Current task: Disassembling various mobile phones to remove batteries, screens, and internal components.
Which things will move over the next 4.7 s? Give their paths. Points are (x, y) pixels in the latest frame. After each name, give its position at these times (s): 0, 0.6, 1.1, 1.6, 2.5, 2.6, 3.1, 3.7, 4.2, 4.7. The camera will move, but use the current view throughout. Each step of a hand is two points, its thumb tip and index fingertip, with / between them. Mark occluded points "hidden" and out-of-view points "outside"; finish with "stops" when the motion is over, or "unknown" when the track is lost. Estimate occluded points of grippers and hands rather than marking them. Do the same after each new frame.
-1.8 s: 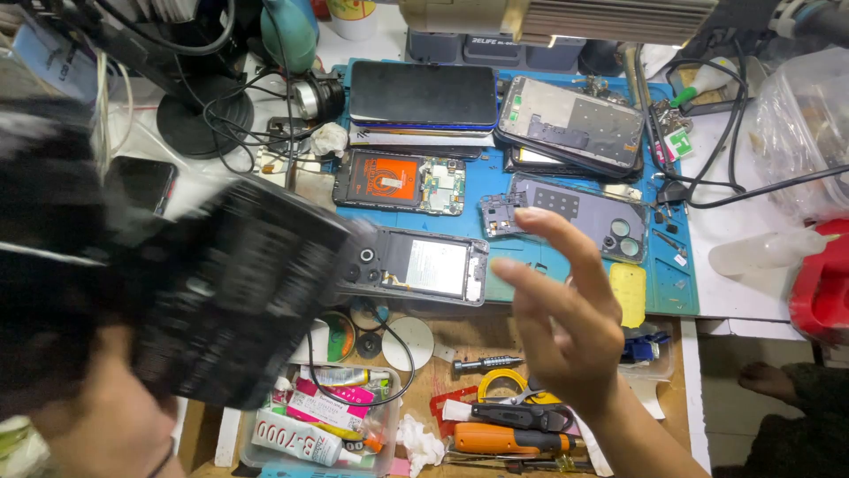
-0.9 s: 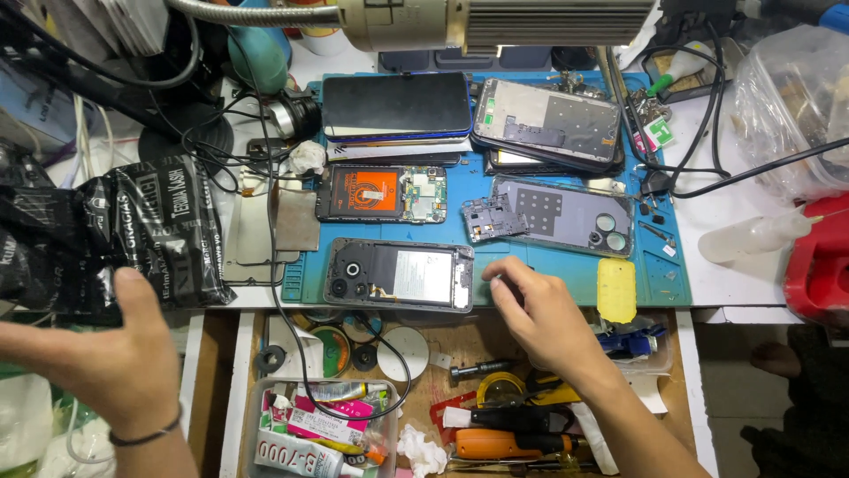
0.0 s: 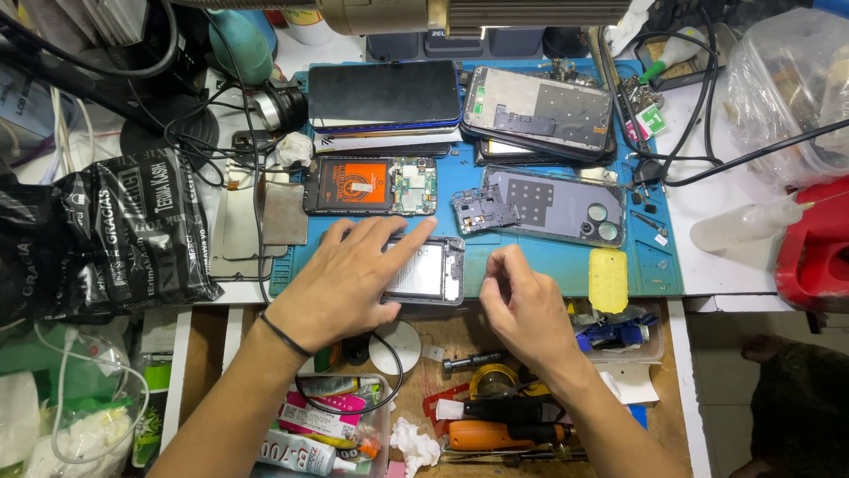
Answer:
small black motherboard cover: (483, 208) (494, 212) (494, 205) (450, 274) (394, 198) (392, 199) (415, 191) (417, 189) stops
left hand: (391, 310)/(432, 221) (475, 230)/(506, 138) (479, 229)/(512, 132) (452, 308)/(417, 230) (403, 240)/(380, 128) (397, 240)/(398, 122) (407, 217)/(439, 145) (418, 224)/(428, 158) (436, 216)/(424, 174) (436, 209)/(421, 184)
right hand: (492, 283)/(491, 282) (484, 305)/(497, 312) (486, 293)/(498, 306) (487, 281)/(487, 316) (488, 272)/(478, 275) (484, 277)/(474, 275) (482, 281)/(464, 266) stops

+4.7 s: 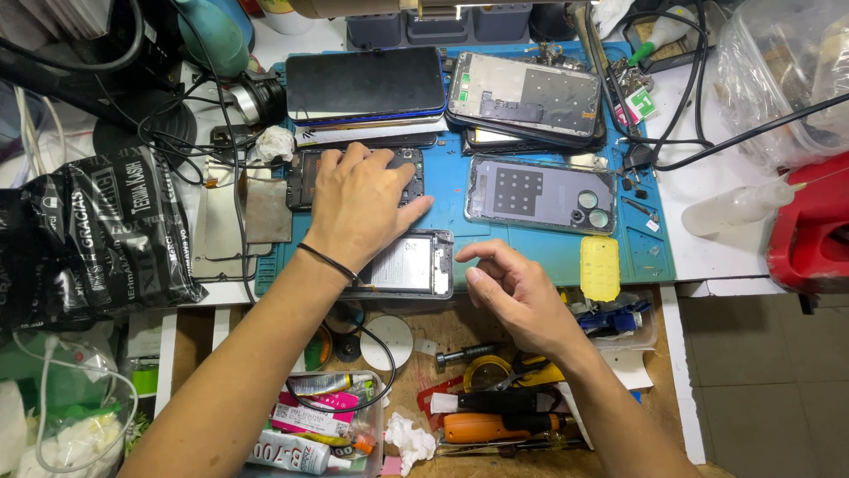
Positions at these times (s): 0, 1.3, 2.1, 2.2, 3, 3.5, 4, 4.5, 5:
phone body with grey battery: (382, 266) (382, 266) (347, 290) (371, 281) (506, 253) (501, 261) (502, 259) (501, 254) (515, 255)
phone midframe with camera rings: (374, 267) (374, 267) (343, 285) (368, 274) (510, 248) (505, 256) (508, 253) stops
left hand: (425, 200)/(410, 174) (407, 319)/(399, 296) (370, 343)/(353, 290) (377, 344)/(380, 286) (505, 351)/(509, 320) (487, 346)/(500, 344) (490, 351)/(504, 340) (487, 341)/(503, 319) (485, 334)/(462, 266)
right hand: (474, 273)/(453, 257) (484, 279)/(464, 209) (492, 258)/(447, 242) (509, 249)/(414, 246) (564, 257)/(464, 240) (557, 260)/(460, 244) (556, 262)/(455, 247) (557, 258)/(456, 240) (554, 261)/(470, 226)

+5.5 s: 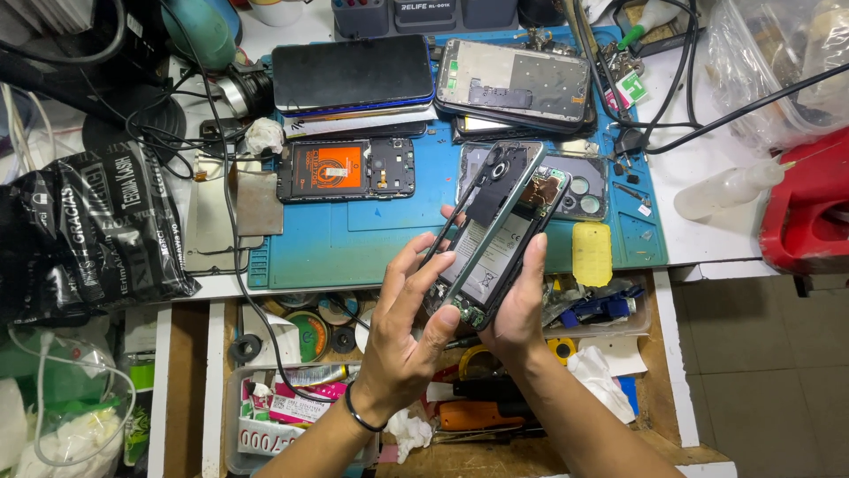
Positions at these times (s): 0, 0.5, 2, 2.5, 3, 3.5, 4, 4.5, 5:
phone body with grey battery: (504, 248) (503, 245) (503, 248) (457, 278) (444, 294) (443, 292) (446, 290) (444, 291) (437, 298)
phone midframe with camera rings: (480, 228) (473, 223) (355, 280) (321, 255) stops
left hand: (450, 312)/(452, 256) (438, 307)/(448, 254) (264, 255)/(326, 279) (267, 253)/(251, 222) (414, 268)/(422, 220) (413, 266)/(421, 222) (417, 262)/(424, 220) (418, 260)/(423, 218) (399, 268)/(412, 227)
right hand: (546, 237)/(465, 204) (546, 238)/(460, 210) (559, 237)/(454, 227) (504, 253)/(409, 262) (502, 272)/(401, 277) (494, 274)/(394, 277) (502, 271)/(399, 278) (493, 270)/(397, 273) (492, 266)/(380, 289)

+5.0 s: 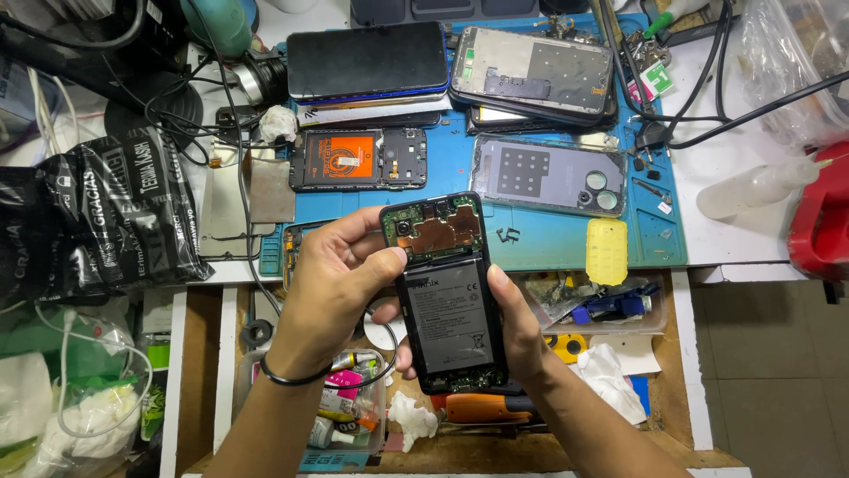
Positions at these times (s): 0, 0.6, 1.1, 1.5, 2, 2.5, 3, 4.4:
phone body with grey battery: (444, 292) (439, 298) (439, 298) (439, 298) (440, 299) (434, 307) (433, 307) (458, 277)
left hand: (406, 261)/(421, 219) (398, 267)/(412, 230) (401, 268)/(410, 233) (401, 268)/(415, 233) (391, 273)/(412, 210) (387, 273)/(393, 170) (387, 277)/(383, 172) (429, 244)/(413, 191)
right hand: (502, 261)/(388, 281) (488, 268)/(379, 288) (487, 268)/(380, 287) (488, 270)/(380, 289) (483, 270)/(385, 280) (471, 276)/(380, 301) (467, 277)/(381, 302) (496, 258)/(435, 243)

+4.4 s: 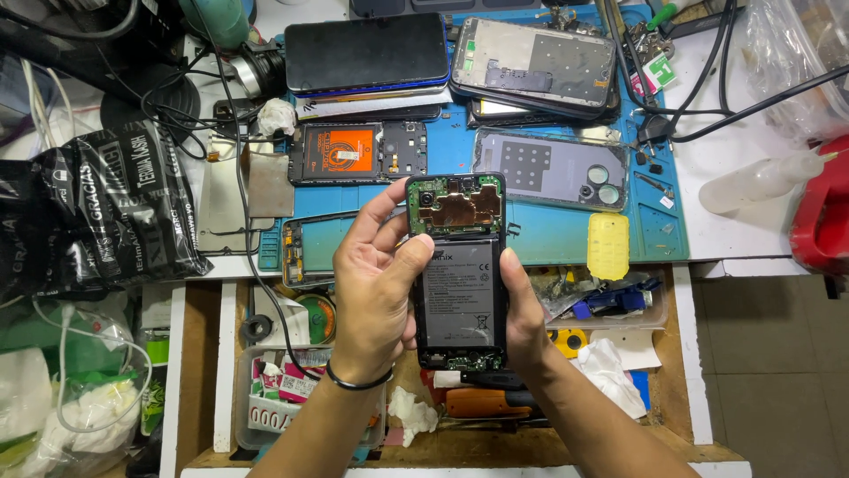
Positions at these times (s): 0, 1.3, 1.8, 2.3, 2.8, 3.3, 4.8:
phone body with grey battery: (458, 271) (456, 247) (511, 224) (469, 244) (434, 236) (404, 205) (337, 195)
phone screen panel with flex cable: hidden hidden hidden hidden (501, 246) (656, 172) (630, 329)
left hand: (429, 238)/(412, 184) (461, 368)/(358, 234) (394, 308)/(367, 225) (488, 309)/(398, 205) (458, 304)/(349, 195) (425, 278)/(309, 173) (372, 266)/(223, 179)
right hand: (496, 253)/(434, 238) (454, 262)/(417, 223) (521, 244)/(473, 198) (516, 240)/(445, 218) (532, 231)/(453, 213) (669, 176)/(658, 146) (619, 373)/(586, 302)

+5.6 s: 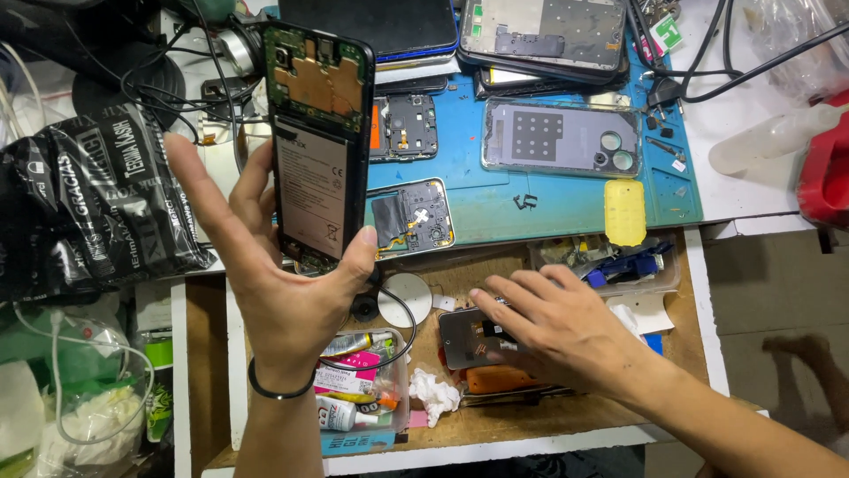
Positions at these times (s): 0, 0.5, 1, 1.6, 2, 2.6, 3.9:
phone body with grey battery: (318, 149) (317, 149) (298, 147) (371, 163) (397, 172) (385, 170) (377, 170)
phone midframe with camera rings: (391, 222) (379, 231) (442, 242) (516, 334) (513, 338) (525, 333) (525, 333)
translucent squeeze bottle: (767, 141) (767, 141) (767, 141) (767, 141) (767, 141) (767, 141) (696, 248)
left hand: (368, 227)/(175, 153) (365, 219)/(176, 153) (362, 222)/(151, 162) (401, 235)/(251, 155) (421, 243)/(287, 159) (411, 242)/(269, 155) (406, 241)/(253, 160)
right hand: (487, 355)/(475, 292) (409, 270)/(393, 209) (503, 286)/(493, 230) (557, 385)/(565, 330) (512, 319)/(491, 289) (588, 290)/(573, 271) (671, 265)/(705, 223)

